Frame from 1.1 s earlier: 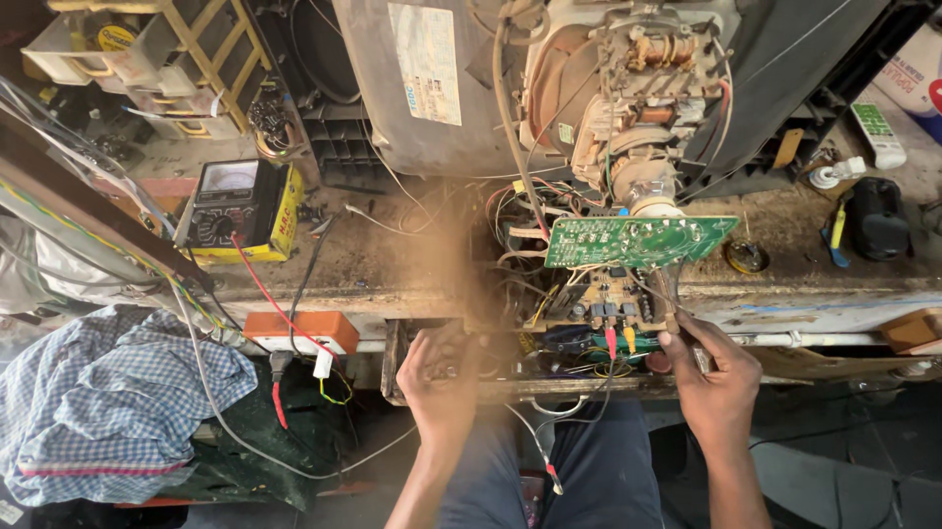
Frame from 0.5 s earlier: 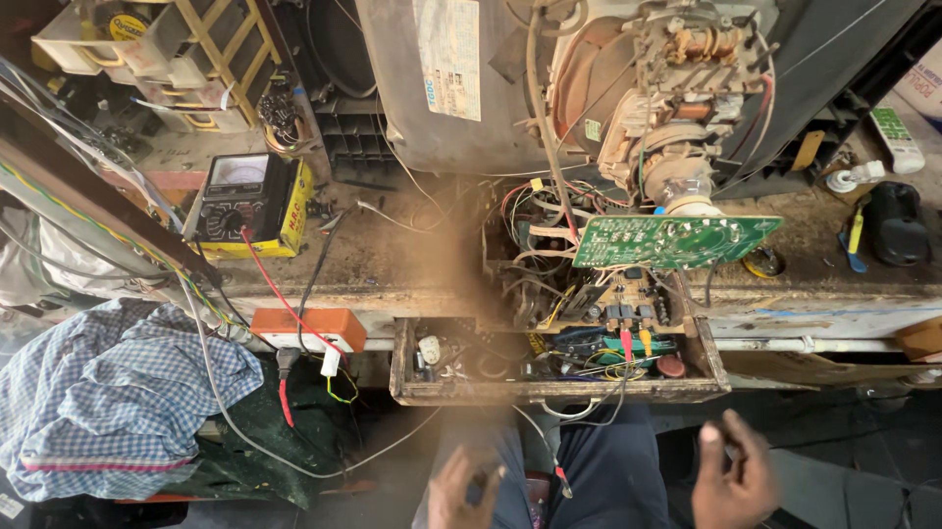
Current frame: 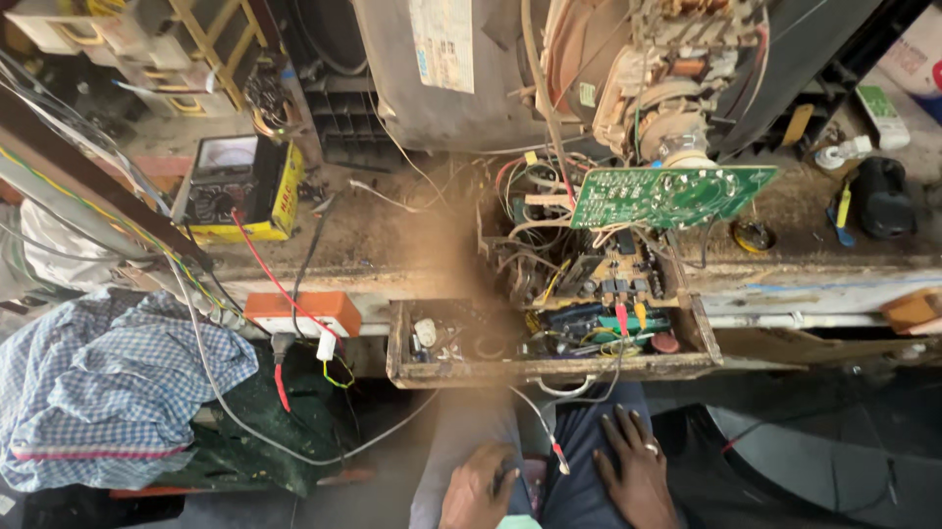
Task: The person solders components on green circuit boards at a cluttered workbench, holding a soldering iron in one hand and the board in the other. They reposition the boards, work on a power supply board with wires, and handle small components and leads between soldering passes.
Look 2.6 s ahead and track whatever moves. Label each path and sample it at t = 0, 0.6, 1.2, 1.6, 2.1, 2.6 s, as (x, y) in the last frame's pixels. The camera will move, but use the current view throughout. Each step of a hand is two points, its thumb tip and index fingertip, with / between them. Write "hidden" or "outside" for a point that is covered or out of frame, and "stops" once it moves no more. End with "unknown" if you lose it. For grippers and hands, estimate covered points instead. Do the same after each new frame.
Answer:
left hand: (513, 474)/(511, 452) (507, 469)/(507, 445) (506, 473)/(504, 451) (508, 476)/(505, 455) (506, 472)/(498, 447) (508, 470)/(494, 435)
right hand: (598, 455)/(606, 417) (587, 449)/(596, 401) stops

